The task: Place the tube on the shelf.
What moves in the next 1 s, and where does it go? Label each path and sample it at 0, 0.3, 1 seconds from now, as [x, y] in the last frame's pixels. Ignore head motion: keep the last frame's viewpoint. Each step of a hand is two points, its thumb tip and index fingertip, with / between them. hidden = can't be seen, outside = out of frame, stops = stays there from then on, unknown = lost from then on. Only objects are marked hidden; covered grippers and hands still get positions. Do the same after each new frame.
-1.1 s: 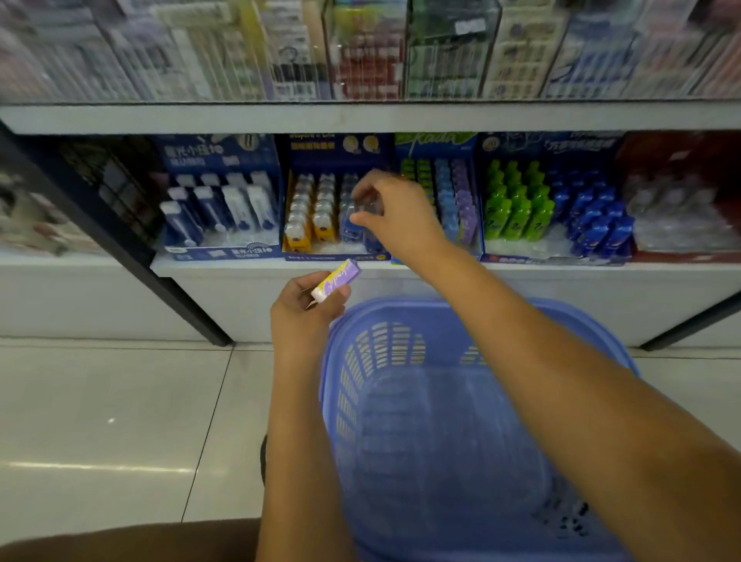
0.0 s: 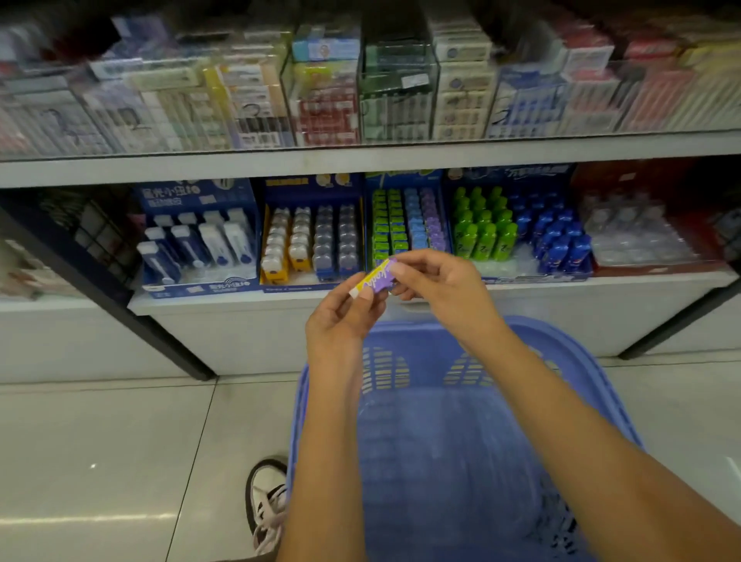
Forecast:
small purple and yellow tube: [373, 279] [454, 245] [439, 261]
left hand: [367, 287]/[365, 275] [416, 271]/[416, 252] [419, 280]/[417, 240]
right hand: [392, 268]/[388, 263] [460, 236]/[468, 226] [438, 258]/[439, 253]

